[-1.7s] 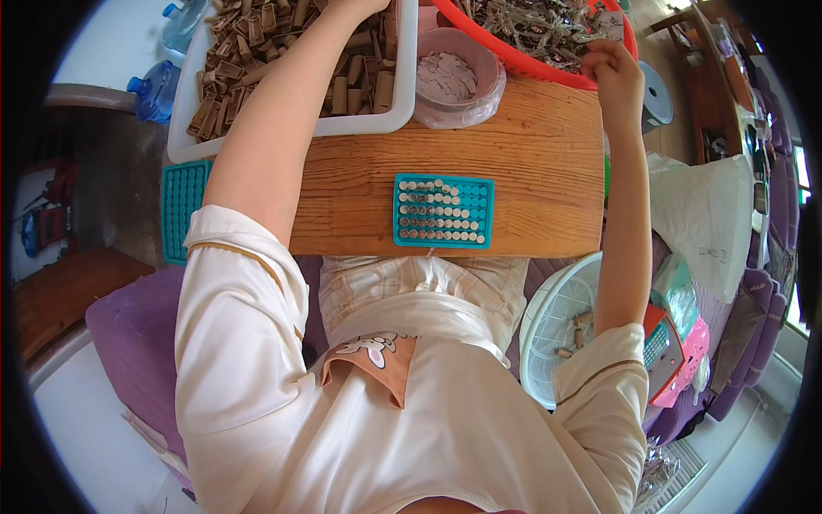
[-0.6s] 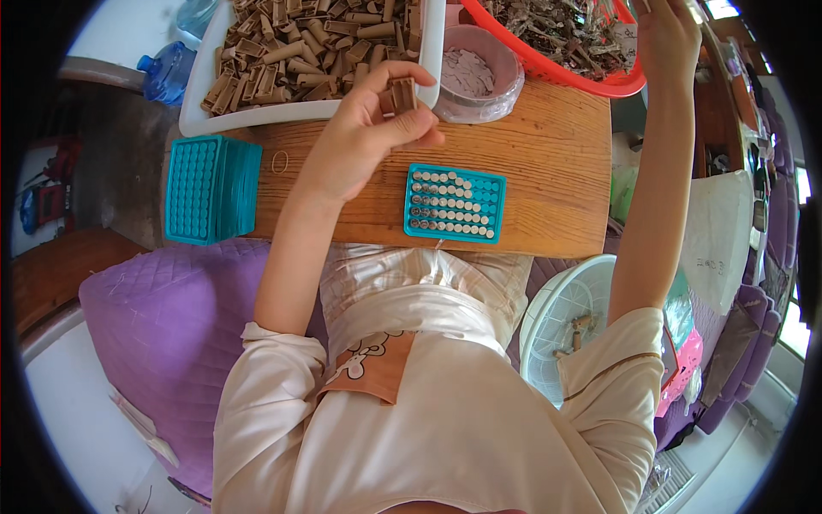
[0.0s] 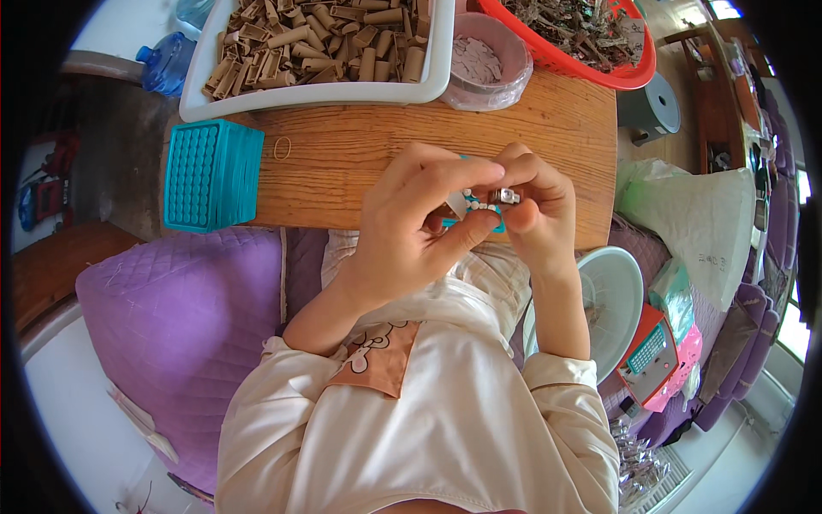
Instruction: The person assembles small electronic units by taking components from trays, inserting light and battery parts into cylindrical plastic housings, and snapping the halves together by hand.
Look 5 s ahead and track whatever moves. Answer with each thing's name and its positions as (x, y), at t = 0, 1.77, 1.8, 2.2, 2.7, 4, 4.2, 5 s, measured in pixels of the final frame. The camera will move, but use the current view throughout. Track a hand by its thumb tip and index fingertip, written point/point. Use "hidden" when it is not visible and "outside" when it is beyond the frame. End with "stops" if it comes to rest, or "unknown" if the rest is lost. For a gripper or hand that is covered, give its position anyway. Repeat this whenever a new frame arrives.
brown plastic housing half: (437, 218) (446, 209) (445, 209) (446, 189) (457, 187) stops
LED wire light module: (503, 197) (482, 223) (483, 223) (476, 205) (476, 190) (457, 188) stops
left hand: (493, 213)/(493, 178) (478, 236)/(470, 215) (479, 236)/(470, 214) (451, 180)/(466, 165) (470, 215)/(463, 159) (461, 194)/(469, 165) (458, 189)/(464, 165) (443, 175)/(457, 161)
right hand: (513, 214)/(482, 180) (490, 235)/(490, 215) (491, 235)/(492, 216) (481, 222)/(491, 203) (485, 203)/(492, 192) (469, 214)/(471, 201) (467, 212)/(477, 196) (474, 208)/(480, 177)

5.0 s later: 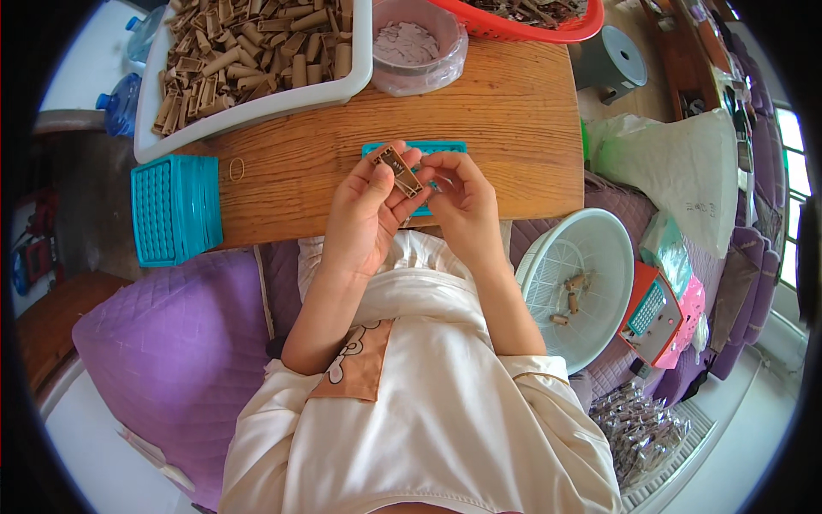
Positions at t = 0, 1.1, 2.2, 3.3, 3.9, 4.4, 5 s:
brown plastic housing half: (399, 171) (368, 188) (378, 195) (429, 201) (385, 202) (401, 208) (412, 198)
LED wire light module: (399, 171) (367, 180) (377, 185) (429, 201) (385, 193) (401, 201) (412, 194)
left hand: (384, 164)/(400, 147) (371, 187)/(368, 152) (378, 184)/(390, 168) (437, 218)/(439, 185) (386, 189)/(400, 179) (406, 198)/(419, 188) (418, 206)/(424, 183)
right hand: (427, 192)/(428, 159) (443, 160)/(441, 148) (434, 163)/(426, 143) (437, 199)/(448, 206) (467, 184)/(463, 166) (449, 193)/(444, 181) (429, 194)/(424, 181)

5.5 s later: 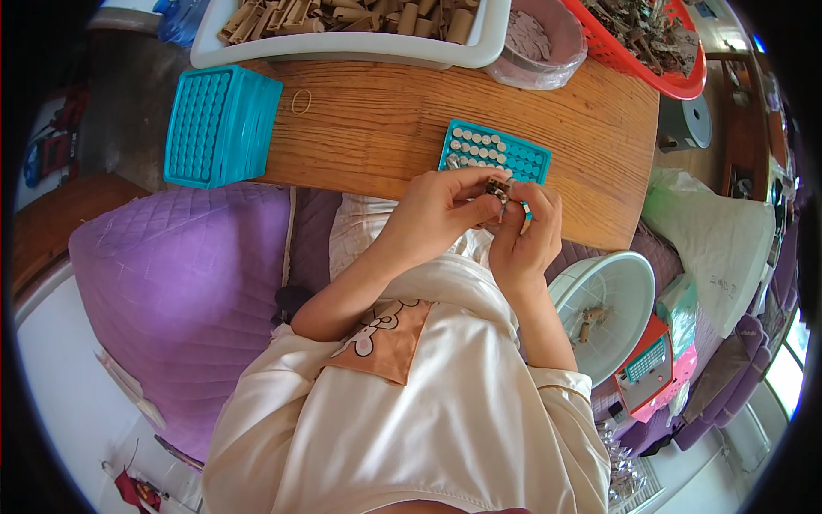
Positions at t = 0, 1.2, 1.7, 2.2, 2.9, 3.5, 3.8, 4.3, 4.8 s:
brown plastic housing half: (496, 193) (404, 159) (405, 128) (446, 136) (431, 155) (406, 137) (418, 138) (450, 157) (463, 166)
LED wire light module: (496, 190) (394, 149) (393, 116) (395, 103) (393, 120) (359, 126) hidden hidden hidden
silver button battery: hidden (397, 140) (393, 107) hidden hidden hidden hidden hidden hidden
silver button battery: hidden (400, 146) (398, 115) hidden hidden hidden hidden hidden hidden
brown plastic housing cover half: hidden hidden (465, 44) (469, 141) (433, 143) (411, 128) (425, 135) (455, 157) (468, 166)
left hand: (496, 204)/(506, 178) (391, 144)/(403, 121) (377, 118)/(389, 83) (458, 156)/(454, 103) (452, 166)/(450, 131) (387, 134)/(423, 108) (404, 133)/(426, 106) (420, 128)/(467, 134) (445, 138)/(485, 142)
right hand: (516, 196)/(521, 187) outside (469, 61)/(456, 26) (472, 164)/(481, 131) (419, 181)/(424, 151) (525, 29)/(521, 19) (521, 25)/(514, 14) (502, 123)/(501, 116) (507, 143)/(510, 135)

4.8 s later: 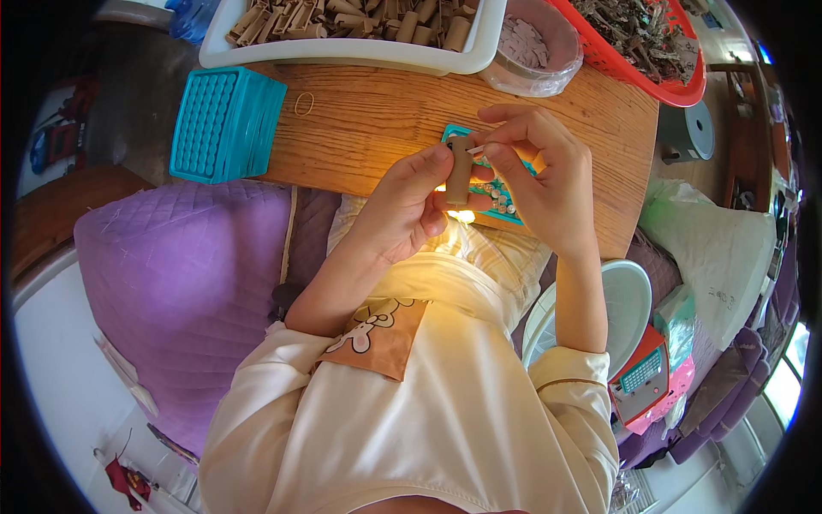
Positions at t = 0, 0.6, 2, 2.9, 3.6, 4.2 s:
brown plastic housing half: (457, 171) (457, 177) (596, 303) hidden hidden hidden
brown plastic housing cover half: (462, 171) (462, 177) (597, 303) hidden hidden hidden
brown plastic housing half: hidden hidden hidden (395, 21) (468, 165) (474, 186)
LED wire light module: hidden hidden hidden hidden (567, 158) (509, 211)
left hand: (435, 143)/(476, 148) (446, 150)/(478, 158) (432, 7)/outside (438, 41)/(421, 9) (522, 172)/(516, 162) (484, 187)/(493, 202)
right hand: (495, 148)/(498, 141) (488, 160)/(493, 153) (631, 310)/(624, 285) outside (578, 142)/(574, 123) (512, 220)/(526, 202)

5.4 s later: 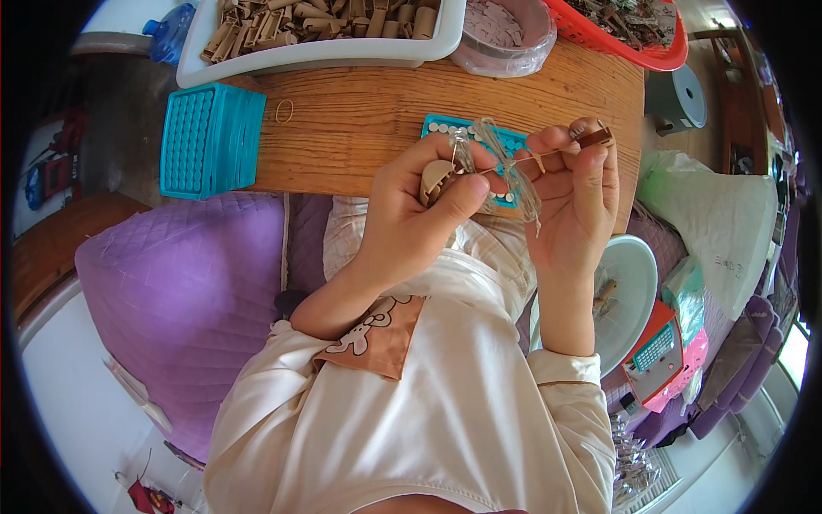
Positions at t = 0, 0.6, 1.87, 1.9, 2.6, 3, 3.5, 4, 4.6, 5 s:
brown plastic housing half: (435, 181) (429, 217) (373, 134) (379, 137) (405, 150) (428, 168) (344, 125) (433, 153) (453, 215) (432, 208)
LED wire light module: (511, 170) (506, 174) (562, 180) (554, 178) (499, 170) (516, 149) (579, 137) (546, 165) (497, 203) (472, 212)
LED wire light module: (461, 154) (448, 204) (388, 117) (393, 119) (433, 147) (450, 172) (360, 113) (356, 91) stops
left hand: (486, 183)/(486, 169) (480, 200)/(475, 178) (407, 121)/(402, 120) (416, 127)/(411, 125) (449, 156)/(445, 153) (466, 185)/(463, 183) (367, 119)/(359, 115) (455, 148)/(472, 137) (484, 217)/(489, 171) (473, 227)/(475, 194)
right hand: (604, 153)/(579, 129) (542, 196)/(553, 140) (588, 201)/(556, 158) (575, 196)/(547, 156) (513, 180)/(498, 160) (533, 162)/(516, 141) (582, 153)/(568, 124) (558, 176)/(537, 144) (487, 230)/(485, 209) (454, 249)/(484, 189)

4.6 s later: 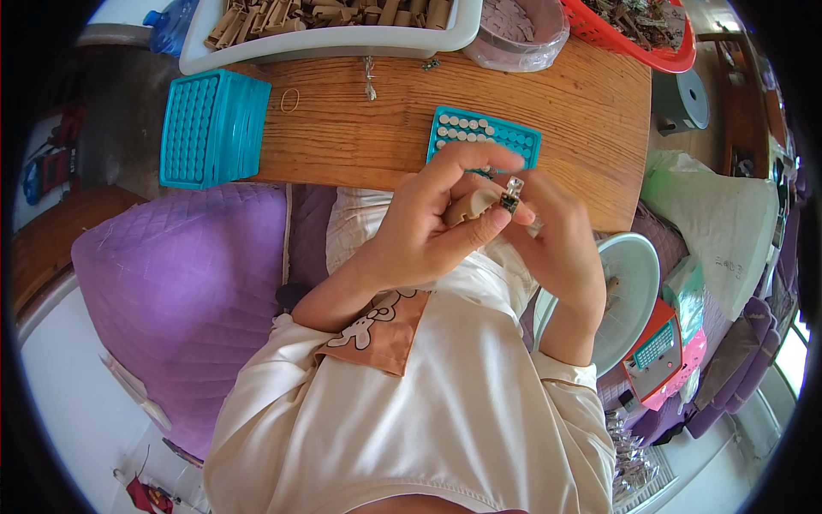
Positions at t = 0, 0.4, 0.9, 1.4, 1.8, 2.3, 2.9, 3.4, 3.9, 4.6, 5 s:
brown plastic housing half: (473, 207) (454, 199) (452, 188) (461, 184) (454, 177) (477, 170) (465, 158) (467, 152) (462, 148) (432, 140) (455, 159)
LED wire light module: (512, 197) (494, 205) (483, 193) (493, 189) (489, 176) (493, 177) (464, 155) (467, 151) (462, 146) (432, 134) (454, 149)
left hand: (504, 211)/(510, 163) (495, 220)/(498, 186) (475, 209)/(479, 163) (477, 190)/(492, 157) (429, 151)/(484, 147) (474, 186)/(482, 135) (463, 158)/(472, 122) (454, 150)/(466, 117) (448, 142)/(469, 117) (426, 130)/(431, 104) (452, 150)/(459, 122)
right hand: (501, 224)/(501, 203) (473, 242)/(508, 181) (475, 217)/(499, 190) (485, 212)/(515, 191) (494, 195)/(508, 184) (497, 196)/(510, 191) (483, 183)/(488, 166) (492, 182)/(511, 158) (493, 175)/(510, 132) (530, 164)/(534, 150) (529, 197)/(530, 187)

